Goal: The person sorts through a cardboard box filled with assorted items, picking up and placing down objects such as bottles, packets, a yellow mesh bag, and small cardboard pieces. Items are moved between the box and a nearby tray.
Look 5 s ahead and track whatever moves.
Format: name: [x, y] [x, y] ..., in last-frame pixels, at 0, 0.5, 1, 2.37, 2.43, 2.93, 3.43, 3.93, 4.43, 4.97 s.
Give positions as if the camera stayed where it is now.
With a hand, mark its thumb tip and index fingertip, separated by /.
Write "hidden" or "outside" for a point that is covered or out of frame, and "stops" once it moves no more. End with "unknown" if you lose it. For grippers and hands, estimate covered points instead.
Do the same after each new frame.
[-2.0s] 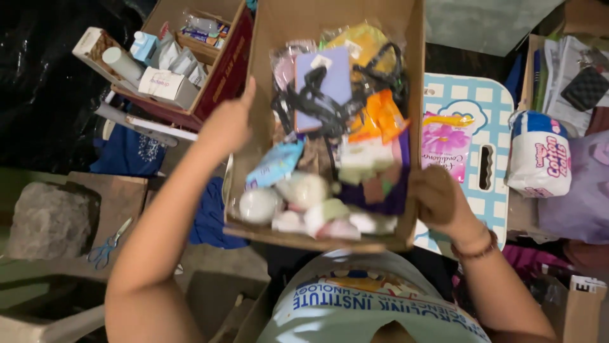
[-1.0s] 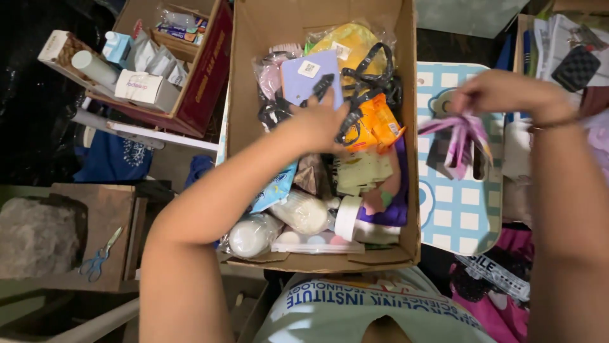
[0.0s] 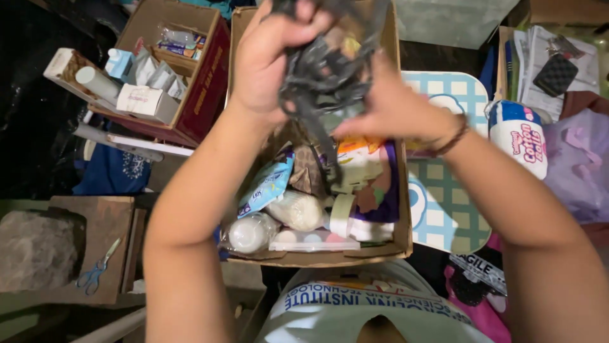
tangled black plastic strips: [325, 71] [338, 83] [283, 97] outside outside outside outside hidden hidden hidden
orange packet: [360, 145] [360, 145] [360, 145] [360, 145] [360, 145] [360, 145] [360, 145] [384, 98] [365, 73] [450, 115]
lavender notebook: [310, 87] [310, 87] [310, 87] [310, 87] [310, 87] [310, 87] [310, 87] [318, 102] stops
left hand: [302, 29]/[297, 24] [343, 88]/[337, 47] outside/[234, 25] [600, 179]/outside [552, 191]/[591, 172] outside [553, 209]/[567, 195] [313, 76]/[317, 62] [321, 105]/[319, 101] [326, 104]/[325, 100]
right hand: [341, 124]/[334, 69] [383, 56]/[372, 63] [363, 110]/[357, 86] unknown

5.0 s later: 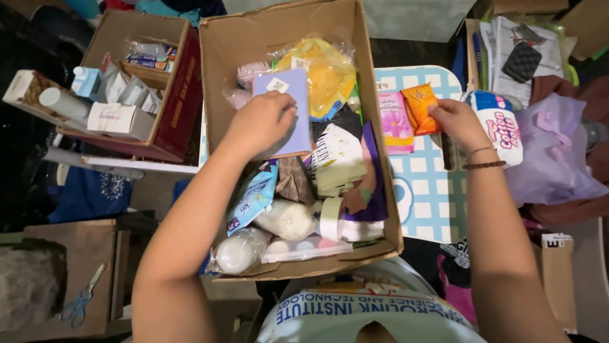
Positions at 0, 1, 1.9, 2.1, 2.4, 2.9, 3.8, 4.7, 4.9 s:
lavender notebook: [284, 111] [288, 94] [432, 200] [414, 181] [418, 174] [410, 191] stops
yellow mesh bag with blue trim: [319, 74] [319, 74] [319, 74] [319, 74] [320, 68] [319, 67] [469, 96] [421, 197] [421, 197]
clear plastic bag with white label: [314, 67] [314, 67] [314, 67] [314, 67] [314, 60] [306, 56] [279, 87] stops
left hand: [295, 113]/[293, 108] [295, 106]/[301, 103] [299, 94]/[298, 92] [300, 97]/[297, 96] [296, 95]/[293, 92] [289, 83]/[293, 77] [387, 108]/[399, 65] [282, 99]/[283, 80] [297, 124]/[302, 118]
right hand: [434, 108]/[430, 107] [315, 152]/[327, 95] [458, 204]/[462, 189] [429, 195]/[438, 180] [431, 186]/[451, 166] [394, 157]/[405, 130] [522, 113]/[536, 98] [344, 102]/[345, 95] [315, 72]/[318, 66]

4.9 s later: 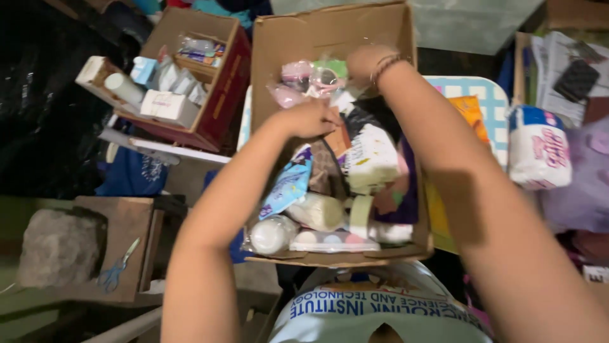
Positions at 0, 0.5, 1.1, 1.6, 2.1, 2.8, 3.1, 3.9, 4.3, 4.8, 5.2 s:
pink heart-shaped sunglasses: [328, 78] [352, 42] [470, 128] [464, 159] stops
clear plastic bag with white label: [314, 91] [313, 78] [331, 86] [326, 62] [399, 68] [401, 54] [423, 46] [466, 72] [451, 103] [414, 108] [444, 90]
left hand: [333, 129]/[338, 123] [307, 108]/[294, 101] [318, 125]/[322, 109] [312, 92]/[316, 83] [366, 127]/[385, 103] [339, 73]/[340, 51] [346, 104]/[342, 78] [406, 49]/[399, 60] [397, 87]/[401, 77] [370, 93]/[373, 83] [389, 90]/[404, 73]
right hand: [357, 81]/[360, 75] [372, 55]/[370, 38] [486, 122]/[475, 117] [469, 104]/[465, 99] [408, 70]/[401, 53] [447, 36]/[452, 19] [466, 25]/[467, 16] [521, 57]/[518, 60] [520, 81]/[528, 71] [515, 80]/[521, 63] [505, 109]/[520, 106]

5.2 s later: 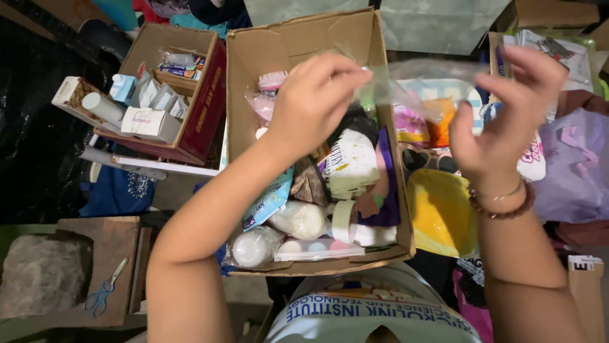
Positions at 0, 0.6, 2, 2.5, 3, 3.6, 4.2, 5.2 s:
yellow mesh bag with blue trim: [442, 212] [442, 212] [442, 212] [442, 212] [442, 212] [442, 212] [442, 212] [541, 161]
clear plastic bag with white label: [404, 91] [398, 110] [360, 139] [361, 151] [357, 145] [403, 141] [355, 161] [360, 172]
left hand: [353, 93]/[364, 77] [369, 117]/[383, 107] [384, 125]/[387, 102] [356, 120]/[364, 104] [360, 103]/[339, 63] [332, 92]/[336, 80] [358, 67]/[356, 52] [381, 141]/[387, 136]
right hand: [466, 106]/[477, 102] [394, 133]/[410, 113] [394, 129]/[381, 120] [385, 142]/[374, 126] [399, 124]/[390, 107] [423, 131]/[411, 114] [399, 174]/[410, 136] [566, 189]/[572, 150]

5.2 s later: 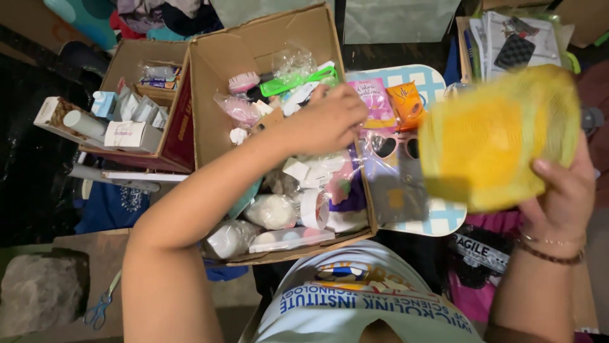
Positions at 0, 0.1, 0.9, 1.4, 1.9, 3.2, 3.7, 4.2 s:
yellow mesh bag with blue trim: [500, 138] [494, 104] [410, 94] [472, 82] [375, 101] [409, 112] [411, 107] [413, 87]
clear plastic bag with white label: [333, 167] [337, 171] [319, 186] [327, 178] [323, 174] [324, 158] [321, 163] [321, 163]
left hand: [350, 134]/[355, 129] [352, 144]/[367, 129] [356, 163]/[370, 152] [359, 140]/[359, 121] [341, 123]/[356, 97] [352, 112]/[358, 86] [355, 103]/[348, 93] [359, 109]/[354, 102]
right hand: [526, 162]/[529, 125] [501, 145]/[507, 97] [416, 118]/[437, 82] [559, 130]/[531, 77] [408, 110]/[393, 80] [413, 134]/[416, 113] [418, 131]/[417, 111] [417, 115]/[421, 80]

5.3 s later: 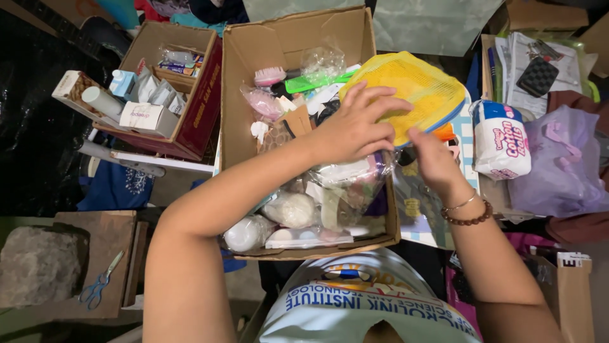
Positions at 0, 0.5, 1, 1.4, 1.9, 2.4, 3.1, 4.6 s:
yellow mesh bag with blue trim: [407, 95] [403, 117] [409, 113] [419, 117] [402, 111] [385, 107] [379, 104] [464, 143]
clear plastic bag with white label: [338, 181] [334, 187] [336, 187] [335, 183] [335, 180] [336, 181] [316, 176] [321, 160]
left hand: [391, 151]/[386, 140] [354, 101]/[350, 92] [350, 120]/[365, 103] [362, 112]/[377, 70] [356, 110]/[374, 100] [347, 118]/[370, 89] [342, 100]/[343, 100] [311, 202]/[317, 195]
right hand: [416, 131]/[400, 138] [401, 160]/[388, 147] [408, 166]/[400, 147] [405, 172]/[398, 153] [452, 83]/[460, 64] [362, 145]/[357, 121] [353, 165]/[348, 139] [491, 147]/[521, 122]

